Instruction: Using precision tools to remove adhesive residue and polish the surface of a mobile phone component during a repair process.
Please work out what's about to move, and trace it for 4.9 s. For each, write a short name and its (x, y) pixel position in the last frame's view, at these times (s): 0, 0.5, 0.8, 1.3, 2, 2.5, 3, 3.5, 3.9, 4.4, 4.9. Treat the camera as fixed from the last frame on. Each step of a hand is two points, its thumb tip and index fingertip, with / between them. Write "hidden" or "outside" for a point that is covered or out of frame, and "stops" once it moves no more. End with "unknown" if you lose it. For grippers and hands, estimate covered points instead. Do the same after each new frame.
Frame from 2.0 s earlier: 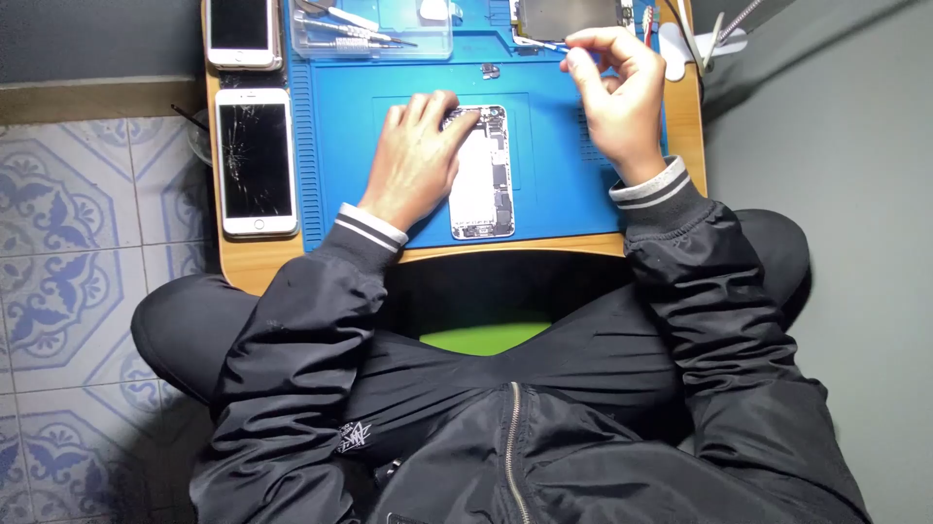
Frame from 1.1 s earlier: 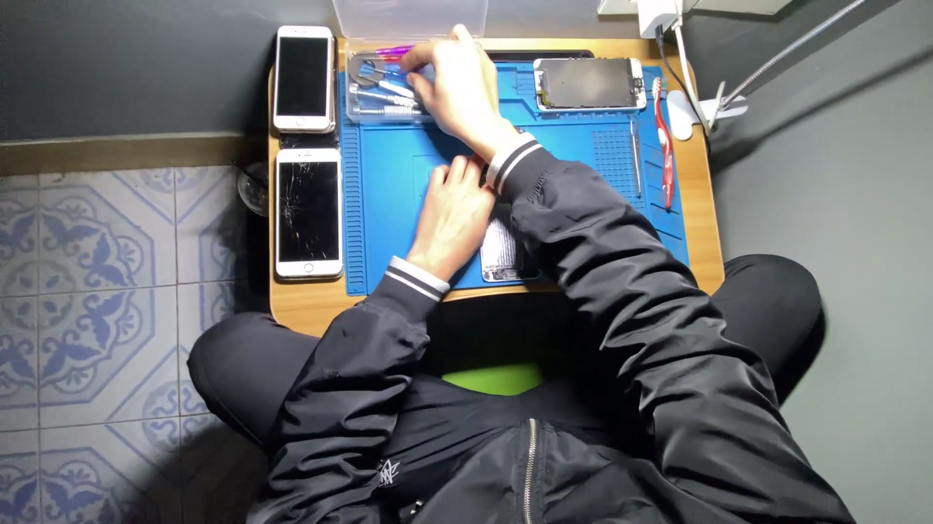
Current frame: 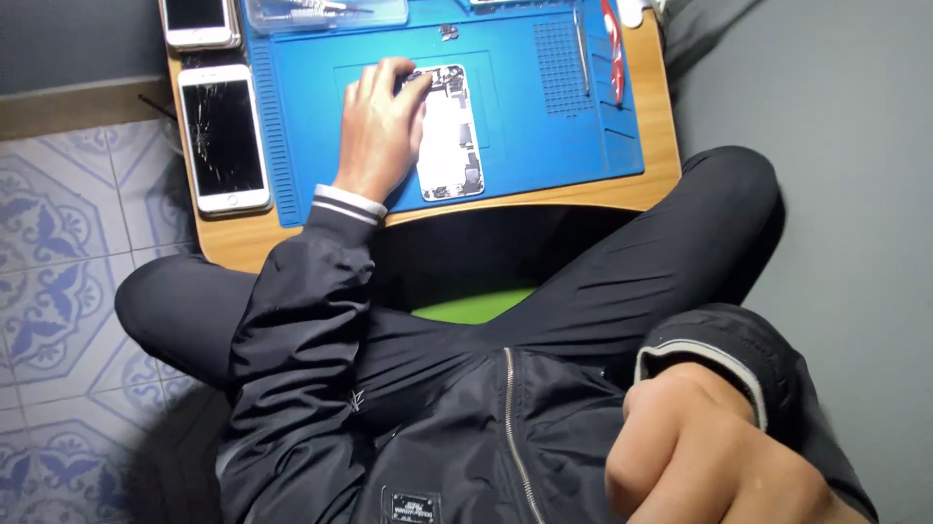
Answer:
curved metal tweezers: (582, 51) (582, 51) (582, 51) (582, 51) (555, 43) (533, 36) (540, 35) (492, 5) (444, 16) (448, 15) (475, 22)
left hand: (420, 103)/(427, 75) (420, 101)/(427, 73) (419, 105)/(421, 73) (417, 104)/(420, 83) (419, 102)/(414, 79) (416, 103)/(413, 78) (414, 101)/(413, 79) (415, 101)/(413, 86) (415, 101)/(411, 86) (416, 101)/(412, 88) (416, 97)/(413, 97)
right hand: outside (789, 518)/outside (630, 124)/(673, 84) (588, 5)/(597, 7) (573, 24)/(570, 19) (555, 32)/(541, 6) (514, 44)/(513, 40) (463, 14)/(463, 10) (425, 23)/(425, 22) (427, 24)/(427, 22) (444, 32)/(442, 30)

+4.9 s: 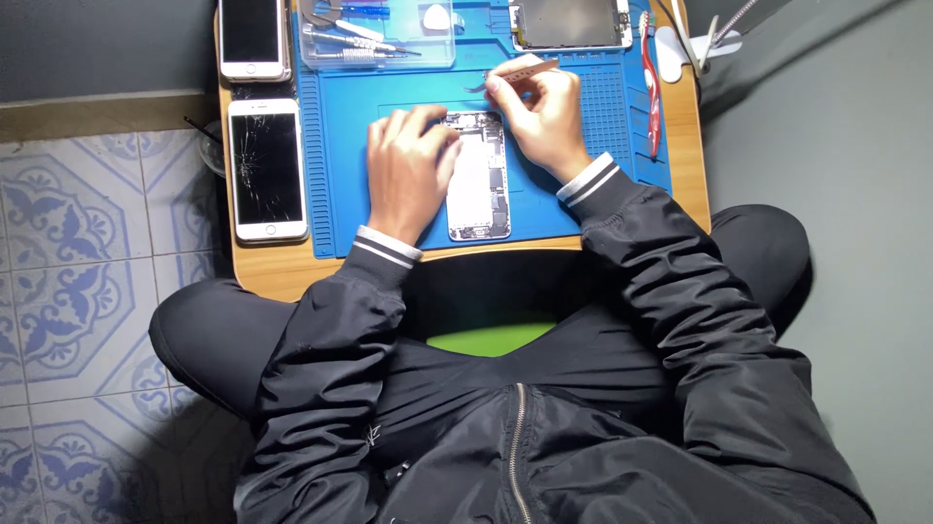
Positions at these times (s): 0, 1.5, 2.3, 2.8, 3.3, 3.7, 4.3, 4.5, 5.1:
curved metal tweezers: (520, 74) (552, 111) (549, 121) (550, 127) (549, 130) (548, 132) (542, 158) (536, 165) (528, 166)
left hand: (456, 141)/(452, 141) (470, 147)/(467, 149) (468, 146)/(467, 147) (470, 149)/(466, 153) (471, 151)/(464, 155) stops
right hand: (490, 82)/(488, 80) (525, 121)/(522, 113) (517, 128)/(521, 114) (517, 132)/(521, 121) (521, 132)/(522, 126) (520, 131)/(520, 125) (510, 155)/(510, 146) (505, 165)/(501, 159) (500, 168)/(496, 162)

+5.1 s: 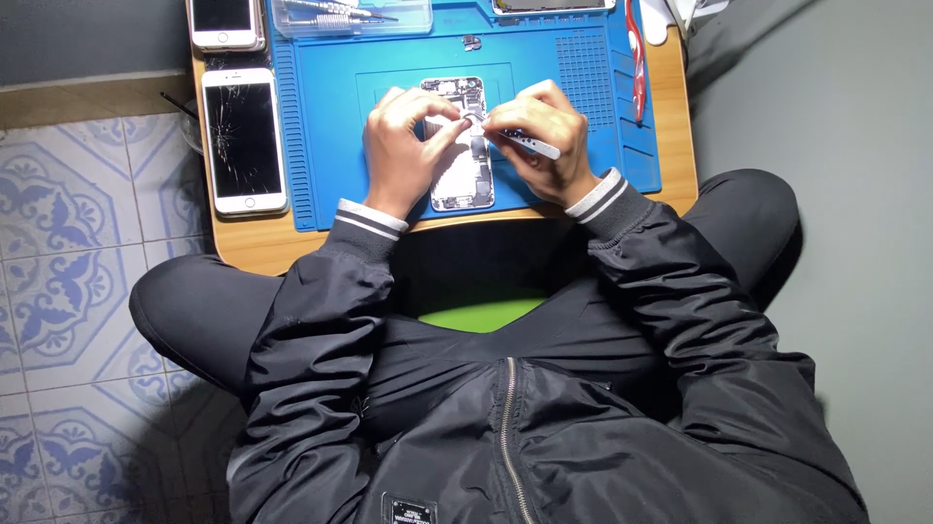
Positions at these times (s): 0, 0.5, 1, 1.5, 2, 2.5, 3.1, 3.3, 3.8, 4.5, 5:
curved metal tweezers: (518, 137) (518, 138) (520, 135) (519, 128) (520, 125) (521, 122) (521, 125) (521, 125) (521, 125) (519, 65) (499, 70)
left hand: (467, 119)/(455, 125) (467, 120)/(456, 124) (467, 122)/(456, 118) (458, 118)/(462, 115) (458, 119)/(459, 119) (461, 119)/(457, 121) (463, 120)/(460, 118) (463, 120)/(458, 120) (460, 120)/(458, 119) (459, 116)/(438, 85) (459, 121)/(442, 83)
right hand: (489, 140)/(485, 132) (488, 140)/(487, 134) (487, 139)/(488, 129) (486, 132)/(488, 123) (484, 130)/(489, 121) (482, 127)/(490, 118) (483, 129)/(489, 120) (483, 129)/(489, 120) (483, 128)/(488, 121) (488, 72)/(486, 68) (473, 78)/(470, 75)

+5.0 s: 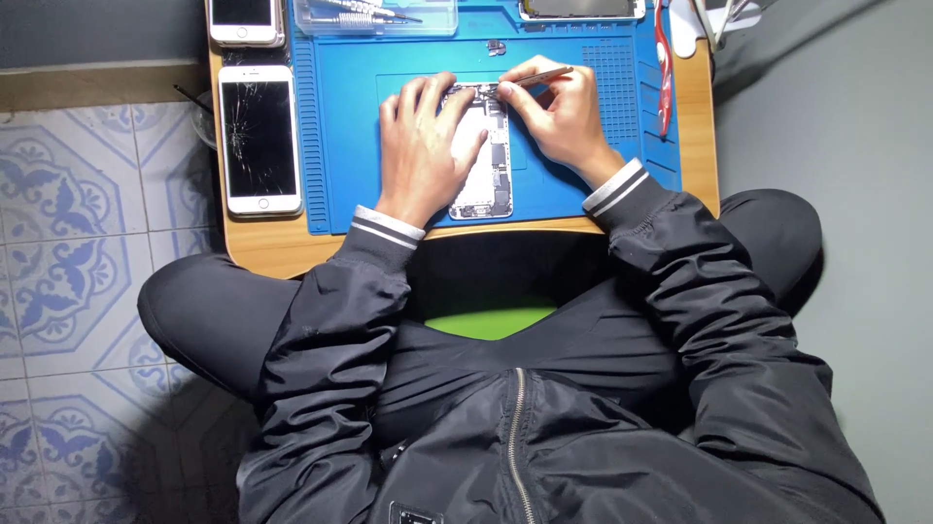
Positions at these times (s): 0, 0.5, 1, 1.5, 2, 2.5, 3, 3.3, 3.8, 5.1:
curved metal tweezers: (529, 80) (528, 85) (530, 84) (531, 83) (531, 83) (543, 78) (647, 58) (638, 54) (625, 47) (625, 81)
right hand: (502, 87)/(499, 84) (500, 92)/(499, 88) (500, 93)/(500, 87) (501, 87)/(501, 86) (501, 88)/(501, 86) (507, 84)/(506, 79) (650, 50)/(634, 38) (646, 58)/(641, 45) (627, 84)/(626, 57) outside

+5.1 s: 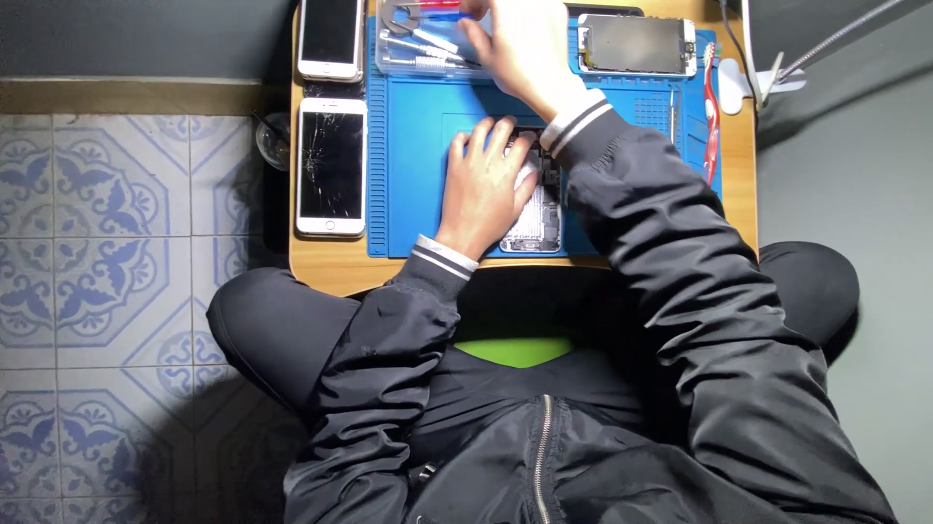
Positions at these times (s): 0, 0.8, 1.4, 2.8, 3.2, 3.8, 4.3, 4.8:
blue-handled precision screwdriver: (453, 16) (615, 128) (585, 107) (566, 109) (564, 109) (554, 114) (533, 113) (533, 110)
right hand: (463, 20)/(472, 6) (603, 128)/(620, 106) (566, 122)/(604, 82) (550, 122)/(578, 85) (551, 123)/(571, 84) (546, 113)/(555, 94) (528, 105)/(528, 90) (526, 97)/(526, 83)

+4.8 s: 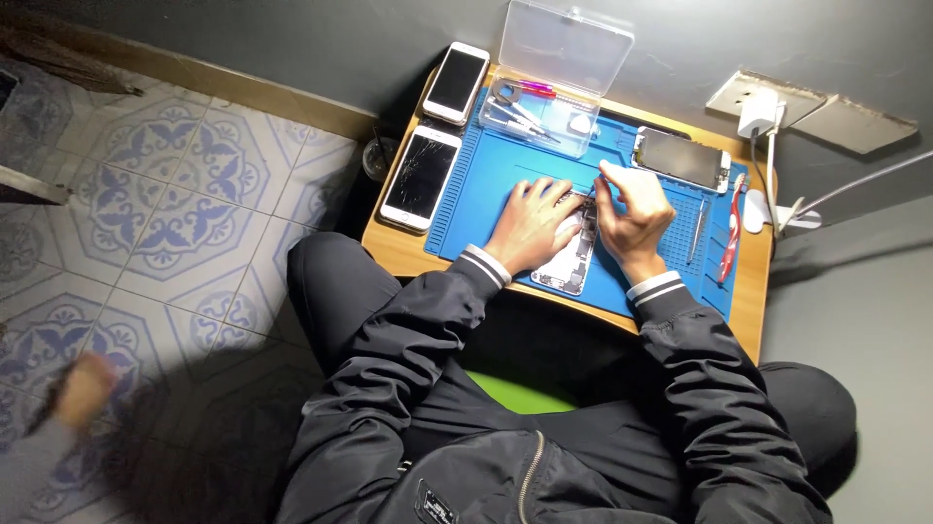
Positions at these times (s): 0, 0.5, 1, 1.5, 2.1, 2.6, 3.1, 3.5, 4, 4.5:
blue-handled precision screwdriver: (601, 179) (601, 179) (603, 175) (600, 180) (598, 188) (599, 188) (608, 192) (575, 123) (533, 116) (533, 116)
left hand: (578, 226)/(580, 199) (579, 227)/(581, 199) (579, 226)/(581, 199) (580, 227)/(582, 199) (583, 231)/(586, 203) (583, 233)/(590, 204) (585, 236)/(586, 205) (583, 231)/(586, 206) (547, 221)/(545, 209) (560, 244)/(549, 198)
right hand: (596, 173)/(599, 161) (597, 173)/(596, 161) (598, 174)/(600, 158) (595, 178)/(599, 169) (599, 181)/(601, 173) (603, 183)/(603, 170) (622, 182)/(625, 170) (583, 129)/(585, 123) (588, 165)/(589, 159) (582, 261)/(596, 243)

